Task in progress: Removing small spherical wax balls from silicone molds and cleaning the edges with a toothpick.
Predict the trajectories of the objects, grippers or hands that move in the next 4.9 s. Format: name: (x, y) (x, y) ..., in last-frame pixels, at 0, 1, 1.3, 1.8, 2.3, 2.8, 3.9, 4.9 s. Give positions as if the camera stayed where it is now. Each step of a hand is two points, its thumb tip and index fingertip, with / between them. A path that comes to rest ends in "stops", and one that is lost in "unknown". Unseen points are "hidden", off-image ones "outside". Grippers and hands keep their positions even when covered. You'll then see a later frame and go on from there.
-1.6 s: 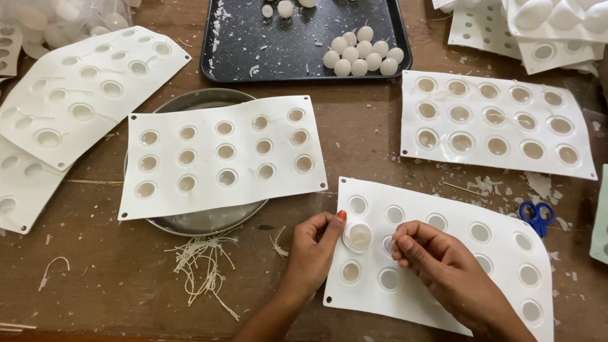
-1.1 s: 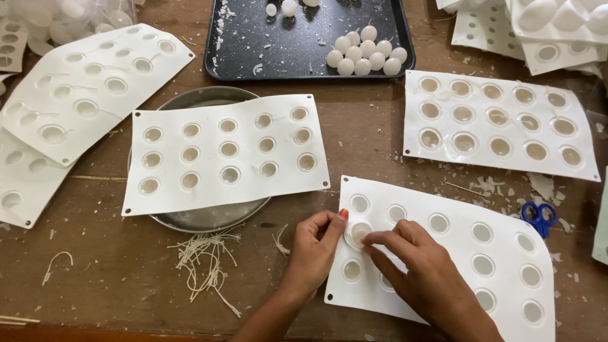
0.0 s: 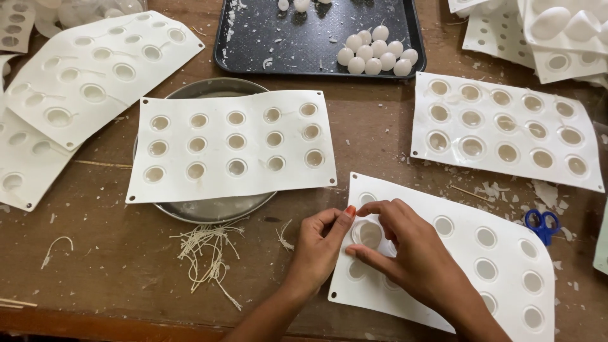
white silicone sphere mold: (443, 260) (444, 259) (442, 259) (445, 259) (444, 260) (446, 260) (436, 250) (446, 256)
right hand: (351, 252)/(362, 214) (363, 226)/(363, 227) (404, 205)/(391, 212) (391, 253)/(382, 247) (374, 256)/(375, 245) (386, 85)/(387, 95) (357, 131)/(350, 120) (370, 254)/(379, 229)

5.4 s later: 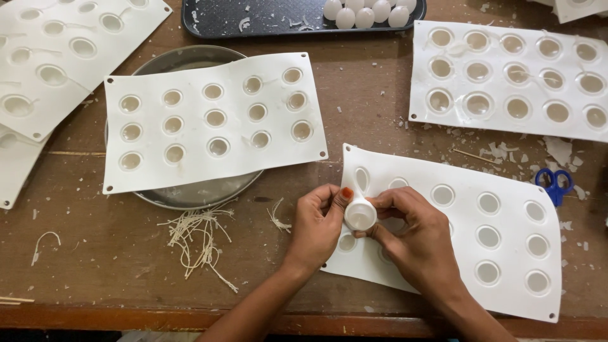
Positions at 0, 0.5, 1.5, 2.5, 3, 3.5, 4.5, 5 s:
white silicone sphere mold: (443, 230) (441, 230) (439, 230) (447, 226) (446, 230) (441, 224) (414, 211) (420, 217)
white wax ball: (360, 217) (360, 217) (382, 213) (431, 214) (431, 218) (417, 214) outside outside
left hand: (350, 189)/(356, 204) (350, 190)/(356, 204) (345, 185)/(349, 205) (351, 205)/(352, 196) (344, 204)/(332, 206) (353, 201)/(341, 180) (335, 185)/(329, 184) (333, 184)/(332, 185)
right hand: (362, 229)/(368, 209) (361, 228)/(370, 211) (372, 233)/(371, 201) (417, 227)/(413, 207) (415, 230)/(413, 209) (402, 226)/(400, 207) outside outside

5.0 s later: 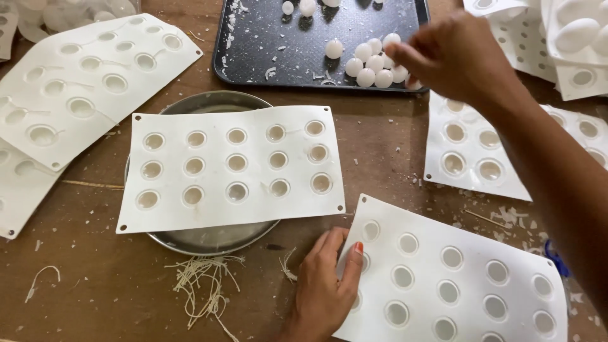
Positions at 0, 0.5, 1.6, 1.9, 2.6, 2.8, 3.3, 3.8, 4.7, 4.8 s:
white silicone sphere mold: (448, 290) (474, 298) (466, 292) (466, 294) (474, 295) (480, 298) (474, 294) (463, 286) (467, 292) (470, 292)
left hand: (359, 245)/(355, 244) (375, 249)/(370, 240) (366, 267)/(356, 275) (361, 262)/(353, 271) (374, 270)/(358, 277) (379, 269)/(365, 286) (371, 265)/(372, 280) (362, 264)/(365, 275) (368, 273)/(373, 280) (373, 275)/(375, 283)
right hand: (399, 50)/(409, 68) (460, 291)/(455, 273) (371, 305)/(374, 287) (351, 89)/(354, 85) (389, 318)/(393, 288) (384, 318)/(395, 278) (389, 309)/(398, 279) (386, 298)/(392, 275) (392, 307)/(393, 283) (393, 308)/(397, 282)

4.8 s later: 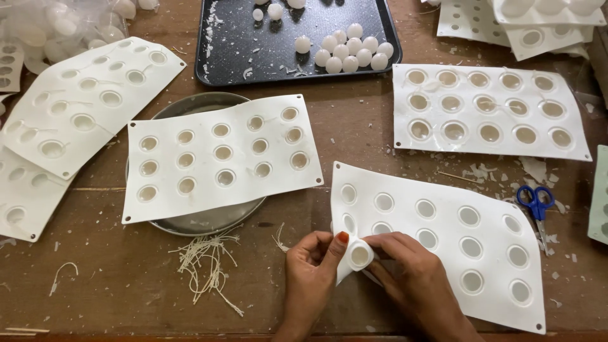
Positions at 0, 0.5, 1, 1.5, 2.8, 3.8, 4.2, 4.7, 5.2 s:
white silicone sphere mold: (429, 240) (441, 241) (443, 235) (430, 233) (434, 232) (433, 228) (429, 229) (428, 230) (433, 229)
left hand: (342, 237)/(347, 246) (363, 239)/(364, 252) (350, 227)/(357, 247) (342, 233)/(351, 242) (348, 232)/(352, 252) (362, 225)/(365, 224) (355, 225)/(361, 227) (358, 226)/(360, 231) (363, 224)/(362, 231)
right hand: (365, 265)/(366, 242) (379, 265)/(380, 238) (384, 261)/(385, 228) (375, 261)/(380, 236) (379, 260)/(382, 235) (372, 235)/(370, 194) (368, 237)/(363, 197) (371, 241)/(364, 203) (383, 231)/(372, 198)

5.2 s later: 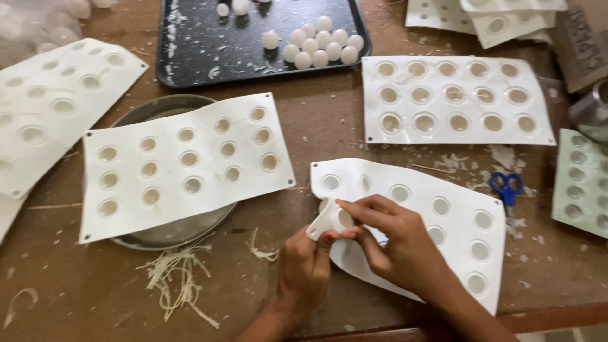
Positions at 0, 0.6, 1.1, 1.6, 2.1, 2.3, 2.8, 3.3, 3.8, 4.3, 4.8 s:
wooden toothpick: (432, 168) (426, 167) (399, 180) (364, 205) (362, 208) (361, 208) (367, 197) (362, 205) (364, 198) (370, 201) (363, 202)
left hand: (332, 229)/(333, 234) (317, 218)/(318, 242) (311, 221)/(323, 211) (314, 227)/(328, 223) (315, 226)/(328, 221) (315, 226)/(327, 221) (315, 226)/(329, 222) (316, 227)/(329, 220) (315, 221)/(328, 211) (324, 224)/(309, 206) (325, 235)/(328, 210)
right hand: (352, 234)/(339, 201) (441, 173)/(439, 163) (395, 195)/(394, 173) (363, 208)/(358, 201) (360, 209)/(358, 203) (360, 208)/(358, 204) (375, 196)/(360, 200) (364, 208)/(352, 204) (374, 195)/(358, 201) (369, 200)/(358, 204) (362, 198)/(352, 210)

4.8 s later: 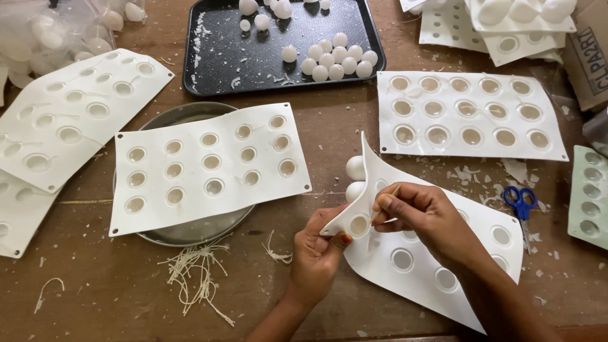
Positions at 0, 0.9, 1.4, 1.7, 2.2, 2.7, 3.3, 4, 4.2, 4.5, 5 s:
wooden toothpick: (388, 200) (384, 207) (374, 203) (376, 203) (373, 205) (374, 208) (376, 212) (376, 210) (377, 208) (375, 209) hidden
left hand: (349, 232)/(352, 208) (350, 230)/(346, 208) (349, 231)/(343, 211) (348, 227)/(342, 209) (347, 226)/(339, 209) (349, 227)/(339, 213) (352, 228)/(341, 215) (342, 223)/(337, 208) (339, 221)/(335, 206) stops
right hand: (386, 198)/(376, 209) (382, 204)/(371, 209) (371, 204)/(362, 215) (374, 201)/(363, 212) (372, 202)/(360, 211) (374, 205)/(361, 214) (377, 209)/(364, 216) (376, 211)/(361, 217) (379, 208)/(364, 212) (376, 209)/(364, 208) (406, 194)/(392, 197)

